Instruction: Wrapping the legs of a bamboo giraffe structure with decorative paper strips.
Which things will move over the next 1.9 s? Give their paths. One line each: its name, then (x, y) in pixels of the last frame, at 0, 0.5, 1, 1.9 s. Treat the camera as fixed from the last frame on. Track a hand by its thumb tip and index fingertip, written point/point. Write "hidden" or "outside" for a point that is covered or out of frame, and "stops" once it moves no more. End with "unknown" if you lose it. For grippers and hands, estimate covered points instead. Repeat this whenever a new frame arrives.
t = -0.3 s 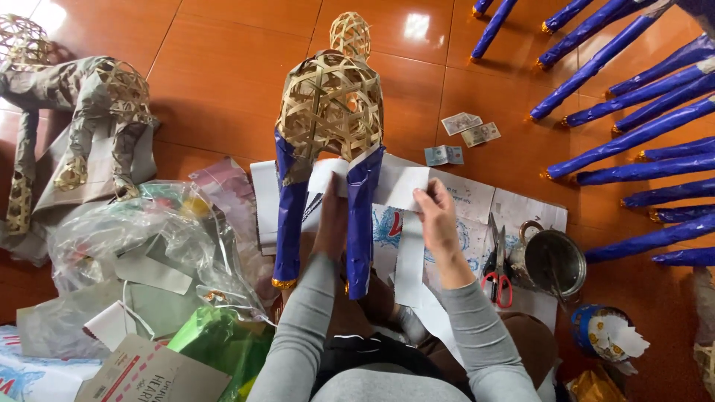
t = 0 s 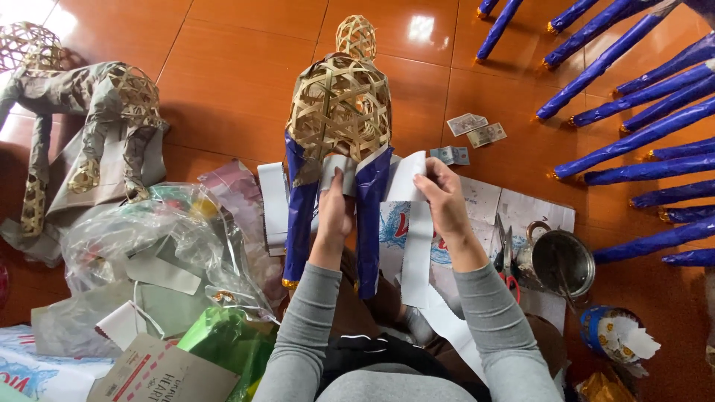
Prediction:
white paper strip: (402, 178) (351, 168) (345, 173) (356, 152)
bamboo giraffe frame with blue legs: (338, 127) (345, 119) (350, 121) (334, 112)
left hand: (335, 164)/(338, 177) (352, 179)/(368, 200) (338, 165)/(352, 172) (389, 177)/(380, 168)
right hand: (413, 176)/(408, 173) (360, 161)/(365, 170) (360, 191)/(354, 171) (376, 177)/(373, 156)

